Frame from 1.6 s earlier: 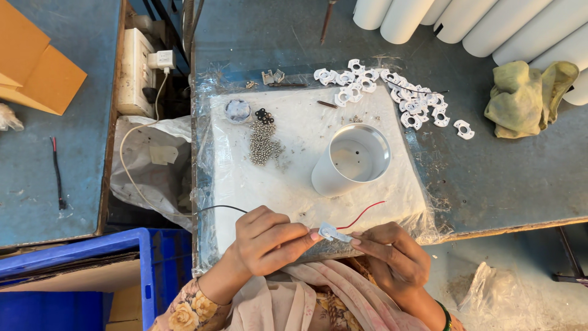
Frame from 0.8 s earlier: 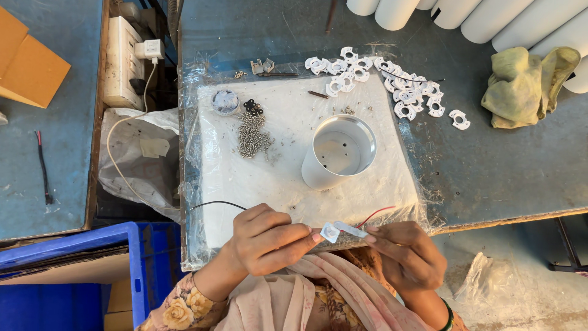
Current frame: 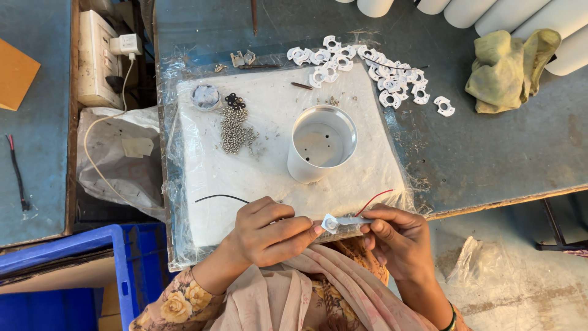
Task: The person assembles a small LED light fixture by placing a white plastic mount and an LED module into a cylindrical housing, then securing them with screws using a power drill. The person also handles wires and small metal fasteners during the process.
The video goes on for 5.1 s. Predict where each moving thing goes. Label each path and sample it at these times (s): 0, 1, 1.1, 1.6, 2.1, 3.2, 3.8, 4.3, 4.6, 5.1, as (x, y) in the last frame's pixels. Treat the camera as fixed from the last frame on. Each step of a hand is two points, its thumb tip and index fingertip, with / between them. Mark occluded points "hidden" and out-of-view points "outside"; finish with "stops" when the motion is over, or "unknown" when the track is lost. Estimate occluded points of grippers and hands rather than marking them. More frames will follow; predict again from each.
square LED module with red and black wires: (330, 223) (340, 232) (338, 233) (337, 232) (338, 231) (183, 238) (139, 235) (204, 230) (262, 239) (319, 240)
small paste applicator strip: (353, 221) (357, 232) (356, 231) (355, 230) (360, 233) hidden hidden hidden hidden hidden
left hand: (317, 229)/(314, 230) (330, 240)/(321, 239) (329, 238)/(319, 239) (326, 237)/(320, 238) (326, 238)/(319, 237) (173, 240)/(161, 236) (130, 239)/(117, 236) (191, 233)/(186, 231) (246, 237)/(246, 236) (297, 242)/(298, 236)
right hand: (376, 222)/(368, 212) (379, 238)/(378, 230) (379, 239)/(377, 230) (372, 240)/(374, 229) (381, 239)/(388, 231) (208, 136)/(199, 128) (187, 106)/(184, 101) (237, 242)/(232, 225) (288, 248)/(277, 240) (337, 245)/(334, 241)

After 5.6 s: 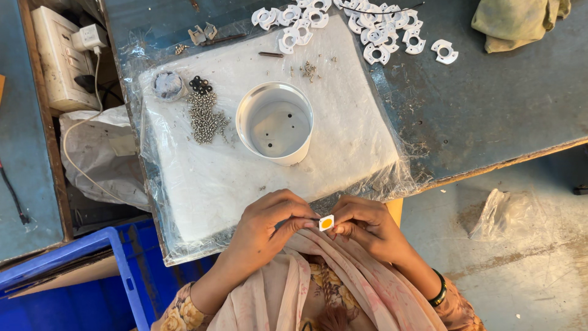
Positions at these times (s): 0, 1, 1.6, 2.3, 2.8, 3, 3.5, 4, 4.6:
square LED module with red and black wires: (326, 222) (317, 197) (343, 164) (378, 177) (407, 149) (425, 139) (433, 140) (424, 168) (407, 141)
left hand: (308, 223)/(311, 214) (302, 203)/(302, 199) (329, 221)/(334, 194) (332, 211)/(339, 199) (333, 221)/(338, 204) (329, 219)/(338, 210) (327, 205)/(342, 198) (326, 199)/(339, 197) (317, 209)/(322, 186)
right hand: (334, 229)/(331, 225) (331, 221)/(326, 209) (354, 201)/(350, 197) (358, 206)/(351, 199) (373, 191)/(368, 186) (379, 183)/(375, 177) (378, 177)/(384, 169) (363, 175)/(363, 170) (355, 179)/(355, 174)

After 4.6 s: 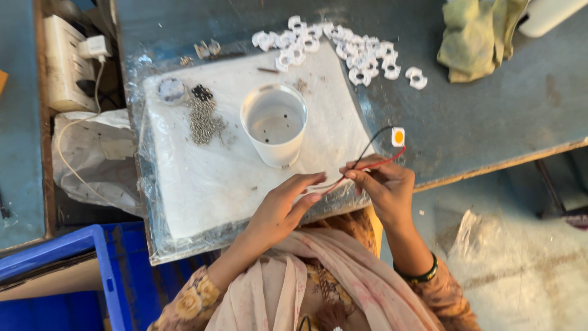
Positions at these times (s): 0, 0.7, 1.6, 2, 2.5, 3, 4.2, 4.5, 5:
square LED module with red and black wires: (398, 137) (389, 165) (343, 191) (352, 53) (288, 50) (291, 58) (296, 57) (286, 70) (282, 68)
left hand: (317, 197)/(322, 177) (323, 208)/(338, 209) (311, 214)/(314, 200) (231, 83)/(228, 64) (230, 74)/(228, 61) (233, 81)/(231, 69) (238, 85)/(230, 66) (243, 95)/(234, 84) (243, 103)/(239, 104)
right hand: (351, 172)/(352, 168) (346, 194)/(347, 191) (322, 218)/(323, 204) (328, 89)/(336, 69) (295, 82)/(288, 66) (290, 82)/(283, 67) (302, 72)/(293, 59) (290, 72)/(276, 54) (297, 72)/(295, 50)

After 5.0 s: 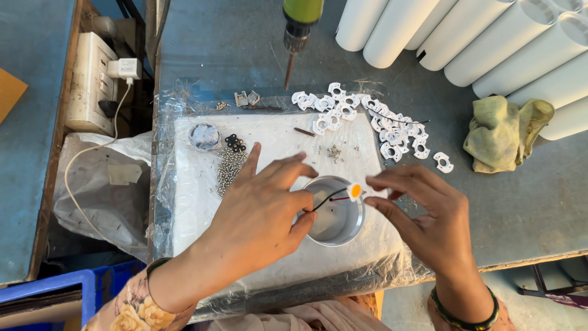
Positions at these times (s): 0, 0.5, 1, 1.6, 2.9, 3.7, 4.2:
square LED module with red and black wires: (355, 191) (337, 186) (327, 199) (330, 206) hidden hidden hidden
white cylindrical housing: (331, 212) (331, 212) (331, 212) (325, 211) (399, 267) (353, 258) (325, 263)
left hand: (310, 219)/(303, 215) (314, 223)/(304, 216) (329, 219)/(316, 193) (334, 217)/(317, 205) (374, 293)/(392, 271) (336, 259)/(337, 248) (313, 261)/(311, 253)
right hand: (369, 199)/(372, 180) (349, 196)/(351, 181) (338, 197)/(336, 186) (310, 261)/(333, 173) (356, 277)/(427, 251) (320, 289)/(373, 232) (293, 297)/(337, 229)

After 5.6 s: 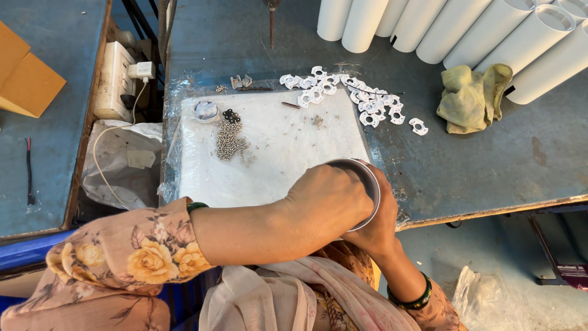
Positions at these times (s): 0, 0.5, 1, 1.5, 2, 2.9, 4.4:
white cylindrical housing: (354, 195) (346, 205) (346, 202) (335, 201) (325, 197) (325, 198) (316, 204)
left hand: (336, 210)/(339, 203) (319, 218)/(333, 197) (320, 218)/(327, 205) (325, 221)/(329, 207) (300, 253)/(323, 213) (301, 203)/(304, 204) (252, 185)/(246, 178)
right hand: (322, 218)/(360, 166) (315, 234)/(351, 171) (314, 233)/(348, 170) (310, 232)/(344, 169) (309, 232)/(333, 169) (312, 226)/(325, 171) (294, 229)/(324, 186)

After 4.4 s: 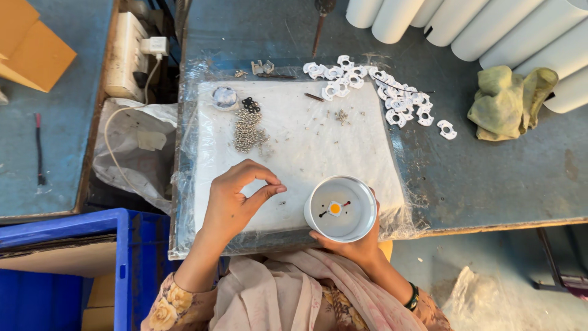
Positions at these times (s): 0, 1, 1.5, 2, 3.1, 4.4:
square LED module with red and black wires: (334, 209) (327, 207) (327, 204) (307, 201) (306, 197) (305, 213)
white cylindrical housing: (341, 210) (332, 207) (332, 205) (314, 203) (314, 199) (312, 220)
white plastic LED mount: (447, 130) (447, 130) (447, 130) (447, 130) (382, 173) (346, 243)
left hand: (280, 189)/(274, 182) (296, 184)/(292, 175) (306, 245)/(302, 180) (316, 238)/(298, 170) (313, 234)/(296, 167) (316, 249)/(295, 182)
right hand: (316, 233)/(350, 191) (312, 237)/(326, 202) (313, 233)/(329, 199) (370, 173)/(377, 159) (367, 170)/(369, 160) (328, 259)/(325, 228)

